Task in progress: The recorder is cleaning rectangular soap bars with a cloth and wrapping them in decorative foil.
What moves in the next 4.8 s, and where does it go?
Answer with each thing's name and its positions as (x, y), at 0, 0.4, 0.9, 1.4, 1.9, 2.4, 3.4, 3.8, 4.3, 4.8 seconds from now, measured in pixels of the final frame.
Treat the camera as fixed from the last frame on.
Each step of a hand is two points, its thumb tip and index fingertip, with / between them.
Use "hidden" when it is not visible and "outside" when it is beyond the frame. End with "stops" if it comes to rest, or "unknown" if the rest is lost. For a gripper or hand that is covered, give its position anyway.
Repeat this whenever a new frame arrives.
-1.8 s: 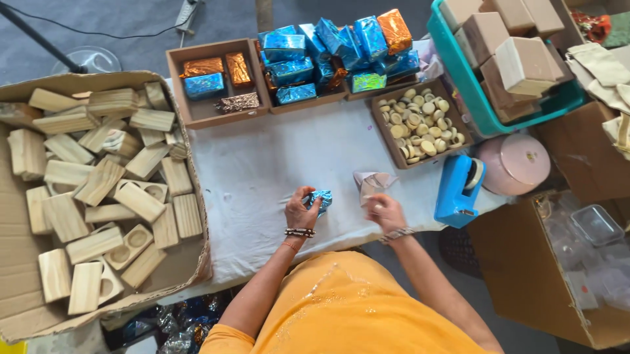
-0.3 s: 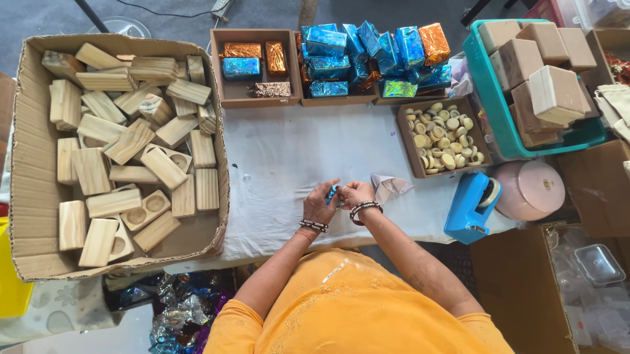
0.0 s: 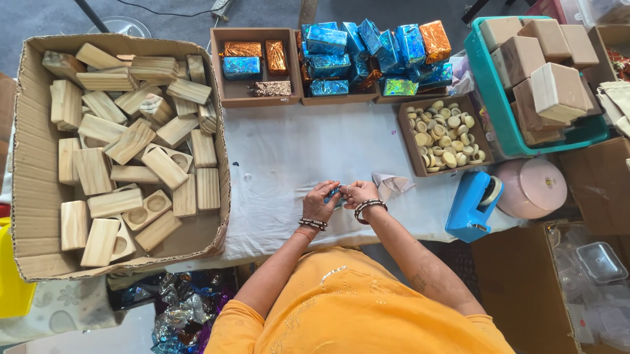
blue foil-wrapped bar: (334, 195) (337, 194) (339, 196) (338, 195) (322, 185) (335, 197) (337, 190) (335, 193) stops
left hand: (339, 194)/(338, 182) (341, 195)/(338, 182) (341, 197)/(337, 183) (338, 201)/(339, 182) (309, 180)/(306, 179) (319, 191)/(323, 193) (338, 199)/(331, 182) (338, 200)/(332, 184) (342, 203)/(336, 186) (342, 204)/(337, 189)
right hand: (342, 187)/(347, 190) (344, 190)/(348, 192) (343, 194)/(353, 199) (346, 197)/(353, 191) (349, 207)/(355, 185) (338, 212)/(345, 192) (348, 195)/(349, 182) (349, 192)/(350, 186) (344, 202)/(343, 193) (349, 199)/(348, 197)

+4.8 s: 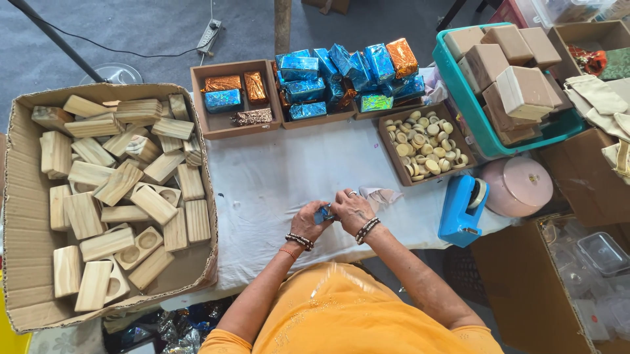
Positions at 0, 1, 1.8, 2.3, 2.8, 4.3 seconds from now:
blue foil-wrapped bar: (323, 213) (333, 203) (329, 205) (326, 206) (324, 208) (326, 212)
left hand: (333, 220)/(326, 205) (332, 210)/(328, 204) (324, 209)/(322, 195) stops
right hand: (339, 214)/(337, 212) (335, 220)/(341, 201) (336, 214)/(333, 191) (337, 204)/(335, 199) (331, 207)/(330, 193) (331, 208)/(332, 203)

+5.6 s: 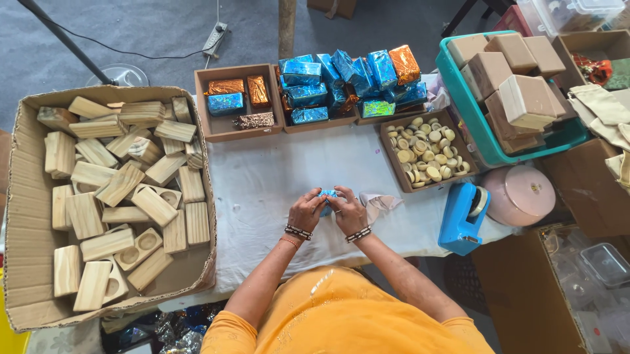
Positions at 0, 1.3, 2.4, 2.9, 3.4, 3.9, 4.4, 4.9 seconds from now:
right hand: (332, 204)/(328, 198) (475, 228)/(477, 234) (466, 245)/(465, 248) (451, 251)/(452, 251) (330, 195)/(332, 200) (329, 197)/(334, 200) (329, 197)/(337, 204) (328, 200)/(338, 207)

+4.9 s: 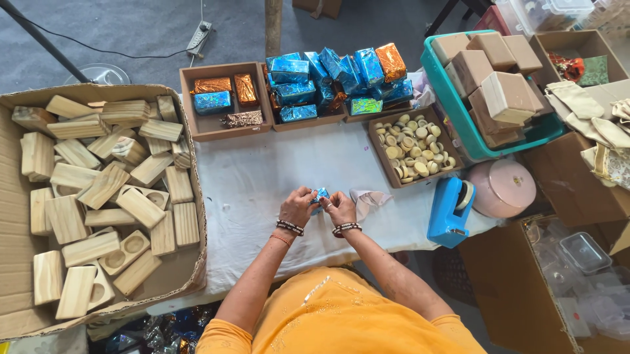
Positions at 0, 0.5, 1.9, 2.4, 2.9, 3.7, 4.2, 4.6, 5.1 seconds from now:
blue foil-wrapped bar: (321, 198) (318, 199) (318, 202) (313, 210) (290, 172) (222, 84) stops
left hand: (318, 204)/(316, 193) (315, 205)/(312, 192) (298, 205)/(295, 196) (294, 208)/(293, 202) (266, 215)/(251, 195) (266, 221)/(254, 204) stops
right hand: (320, 198)/(330, 204) (323, 201)/(329, 201) (347, 207)/(347, 193) (333, 211)/(329, 206) (310, 170)/(309, 169) (236, 82)/(239, 86) (241, 105)/(238, 103) (343, 188)/(343, 179) (366, 220)/(374, 202)

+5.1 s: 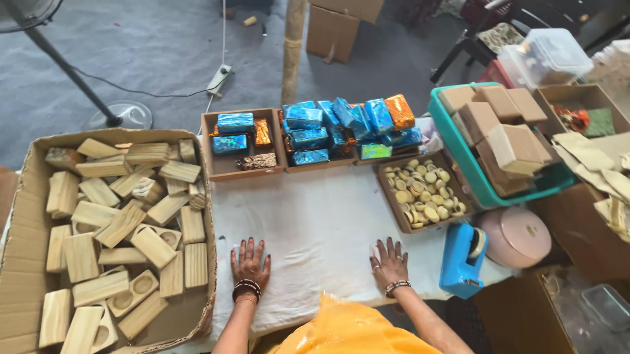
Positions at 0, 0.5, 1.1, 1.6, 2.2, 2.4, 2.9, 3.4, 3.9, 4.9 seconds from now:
small pale pink cloth: (388, 265) (388, 265) (388, 265) (388, 265) (388, 265) (388, 265) (388, 265) (388, 265) (358, 265) (393, 224)
pale wooden bar with round hollows: (153, 247) (153, 247) (153, 247) (153, 247) (153, 247) (153, 247) (155, 240) (152, 243) (144, 223) (328, 238)
pale wooden bar with round hollows: (165, 237) (165, 237) (165, 237) (165, 237) (165, 237) (165, 237) (165, 237) (165, 237) (165, 233) (179, 239)
left hand: (267, 257)/(262, 241) (264, 258)/(256, 241) (368, 341)/(364, 327) (400, 338)/(398, 329) (359, 296)/(359, 293) (344, 292)/(344, 285) (171, 228)/(149, 234) (179, 238)/(135, 222) (153, 232)/(121, 225) (331, 246)/(322, 240)
right hand: (372, 259)/(379, 240) (379, 268)/(376, 244) (367, 263)/(352, 257) (369, 272)/(350, 264) (368, 267)/(348, 258) (365, 266)/(347, 254) (361, 268)/(348, 258) (358, 265)/(348, 256) (357, 266)/(349, 260) (359, 229)/(355, 220)

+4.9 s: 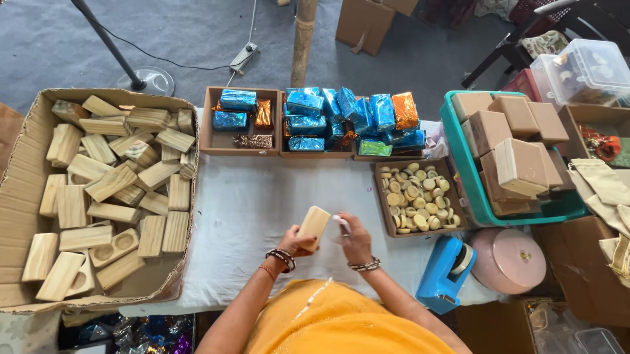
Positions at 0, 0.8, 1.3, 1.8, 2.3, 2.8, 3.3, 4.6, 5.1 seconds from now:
small pale pink cloth: (342, 224) (322, 200) (323, 201) (341, 201) (313, 215) (304, 226) (354, 205) (335, 201) (350, 204)
pale wooden bar with round hollows: (313, 228) (307, 199) (311, 215) (323, 232) (318, 240) (323, 212) (325, 221) (325, 234) (326, 205)
left hand: (314, 236)/(308, 229) (298, 205)/(315, 200) (309, 207)/(321, 199) (310, 215)/(329, 221) (310, 216)/(328, 221) (303, 208)/(325, 209) (318, 212)/(330, 208) (323, 211)/(330, 210) (311, 204)/(305, 193)
right hand: (341, 225)/(340, 215) (305, 223)/(301, 201) (306, 223)/(306, 203) (347, 192)/(337, 196) (315, 213)/(312, 212) (305, 232)/(297, 219) (363, 198)/(350, 199) (342, 190)/(329, 201) (353, 193)/(346, 183)

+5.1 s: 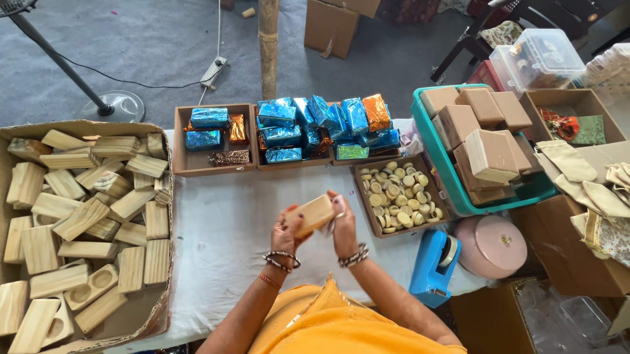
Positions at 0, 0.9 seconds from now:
small pale pink cloth: (335, 211) (318, 243)
pale wooden bar with round hollows: (310, 215) (308, 242)
left hand: (296, 216)/(289, 205) (301, 220)/(303, 212)
right hand: (336, 201)/(328, 191) (310, 205)/(303, 210)

